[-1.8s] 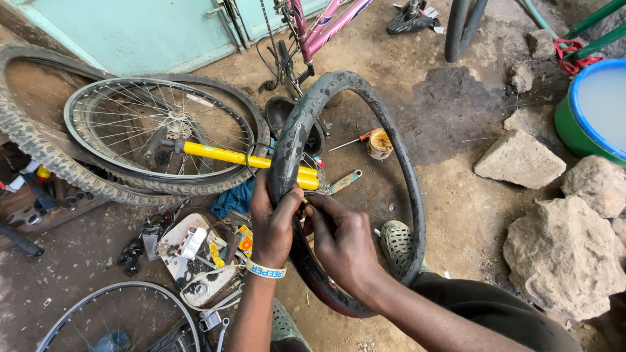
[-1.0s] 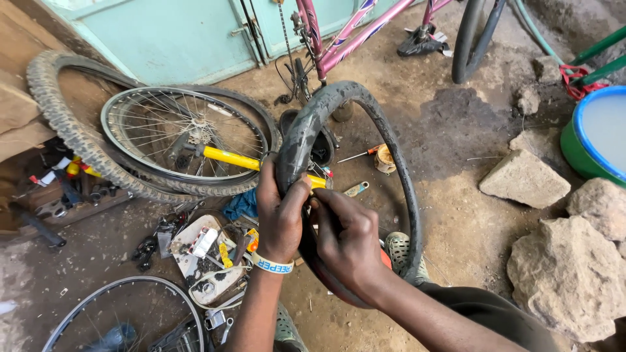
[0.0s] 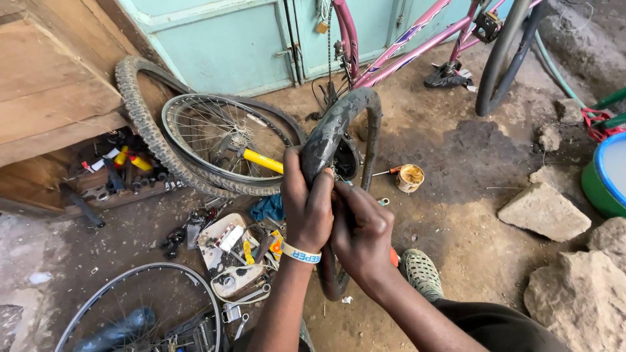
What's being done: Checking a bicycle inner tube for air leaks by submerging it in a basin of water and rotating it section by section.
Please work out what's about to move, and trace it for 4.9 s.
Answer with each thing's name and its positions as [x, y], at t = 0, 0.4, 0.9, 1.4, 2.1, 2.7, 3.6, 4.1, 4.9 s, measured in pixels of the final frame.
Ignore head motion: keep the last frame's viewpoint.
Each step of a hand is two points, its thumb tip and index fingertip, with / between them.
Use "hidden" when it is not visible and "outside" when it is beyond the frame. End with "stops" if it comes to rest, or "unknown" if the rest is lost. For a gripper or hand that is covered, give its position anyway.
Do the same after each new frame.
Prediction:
red-handled screwdriver: [393, 256] [387, 256] [394, 250] [396, 245] [397, 242] stops
left hand: [324, 171]/[318, 156] [319, 172]/[313, 160] [322, 169]/[317, 160] [323, 167]/[319, 157] [322, 169]/[312, 170] [323, 169]/[315, 168] stops

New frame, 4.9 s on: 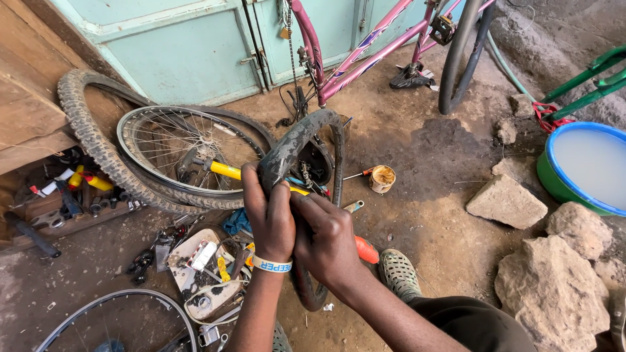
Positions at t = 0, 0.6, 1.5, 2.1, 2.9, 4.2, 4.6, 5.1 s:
black patched inner tube: [288, 149] [288, 149] [286, 153] [238, 231] [221, 246] [261, 222] [227, 239] [242, 229]
red-handled screwdriver: [365, 250] [366, 250] [370, 247] [316, 307] [315, 310] hidden hidden [346, 244]
left hand: [284, 185]/[277, 178] [284, 185]/[278, 176] [280, 183]/[271, 179] [198, 190]/[196, 186] [136, 202]/[144, 219] [261, 187]/[258, 171] [200, 196]/[205, 166] [201, 185]/[208, 179]
right hand: [294, 211]/[281, 202] [296, 211]/[282, 203] [295, 209]/[281, 201] [283, 277]/[292, 284] [282, 296]/[280, 287] [281, 252]/[291, 262] [274, 285]/[289, 283] [288, 269]/[307, 276]

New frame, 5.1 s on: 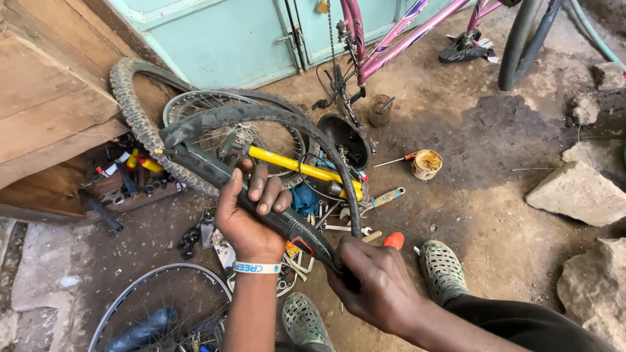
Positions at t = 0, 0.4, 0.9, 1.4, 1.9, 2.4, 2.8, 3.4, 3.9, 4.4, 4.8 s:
black patched inner tube: [282, 221] [285, 226] [309, 227] [310, 225] [323, 223] [325, 228] [328, 227] [326, 231] [312, 234] [315, 234] [316, 232]
red-handled screwdriver: [393, 242] [387, 257] [380, 276] [372, 295] [348, 291] [347, 309] [349, 297] hidden hidden [350, 325] [390, 274]
left hand: [241, 175]/[247, 169] [237, 178]/[242, 180] [280, 178]/[280, 187] [279, 162]/[283, 182] [305, 173]/[304, 169] [301, 173]/[301, 175] [309, 177]/[307, 179] [301, 173]/[301, 174] [281, 171]/[285, 165] [284, 170]/[287, 173] [290, 174]/[290, 169]
right hand: [329, 264]/[350, 273] [315, 280]/[347, 269] [330, 247]/[339, 267] [346, 227]/[344, 265] [335, 239]/[331, 256] [356, 230]/[330, 260] [339, 245]/[346, 264] [356, 231]/[331, 264] [340, 247]/[315, 267] [344, 240]/[325, 266] [355, 231]/[322, 266]

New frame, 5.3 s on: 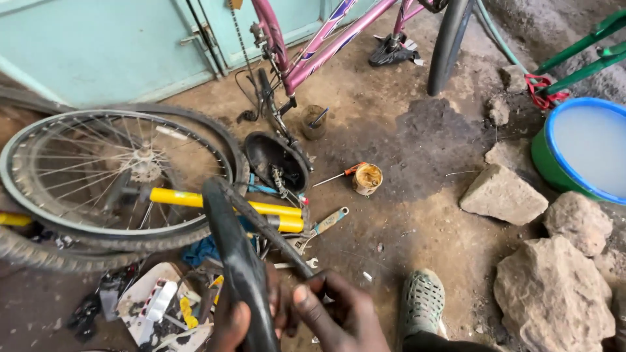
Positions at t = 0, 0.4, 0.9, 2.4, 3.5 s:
black patched inner tube: [245, 274] [353, 196] hidden hidden outside
red-handled screwdriver: [384, 334] [409, 270] hidden outside outside
left hand: [245, 306]/[275, 310] [400, 256]/[369, 210] unknown
right hand: [295, 289]/[301, 304] [430, 231]/[409, 236] unknown

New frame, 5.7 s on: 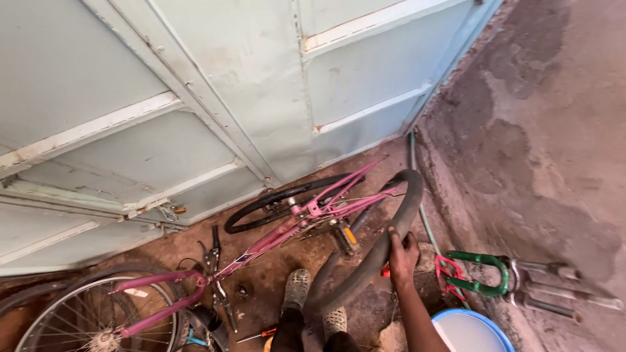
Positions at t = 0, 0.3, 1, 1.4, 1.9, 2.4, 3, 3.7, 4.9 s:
dusty grey inner tube: [383, 249] [408, 261] [446, 305] [327, 255] [292, 249] [308, 277] [355, 286] [327, 248] [350, 242]
red-handled screwdriver: [386, 271] [393, 283] [417, 328] outside outside [372, 327] outside [355, 337] hidden
right hand: [391, 228]/[394, 238] [434, 231]/[428, 235] [543, 275]/[508, 265] [489, 316]/[491, 293] [515, 336]/[464, 318] [483, 310]/[410, 273] outside/[300, 340] [374, 287]/[379, 241] outside

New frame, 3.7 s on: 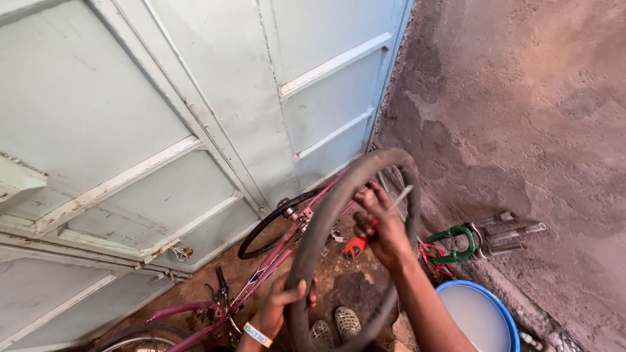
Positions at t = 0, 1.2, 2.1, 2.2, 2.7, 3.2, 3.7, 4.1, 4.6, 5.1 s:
dusty grey inner tube: [333, 205] [343, 176] [362, 163] [361, 165] [357, 193] [363, 194] [338, 189] [329, 202] [334, 204] [334, 211]
left hand: [308, 283]/[315, 283] [259, 291]/[259, 273] [255, 295]/[251, 252] [256, 294]/[253, 255] [262, 294]/[264, 265] [265, 292]/[267, 265] [271, 283]/[269, 268] [270, 283]/[266, 273] [272, 284]/[271, 270] [275, 285]/[274, 270]
right hand: [366, 196]/[363, 180] [286, 293]/[269, 291] [275, 301]/[272, 314] [277, 300]/[274, 314] [282, 300]/[284, 318] [284, 302]/[286, 319] [282, 293]/[283, 306] [283, 290]/[287, 309] [284, 290]/[288, 308] [289, 290]/[291, 307]

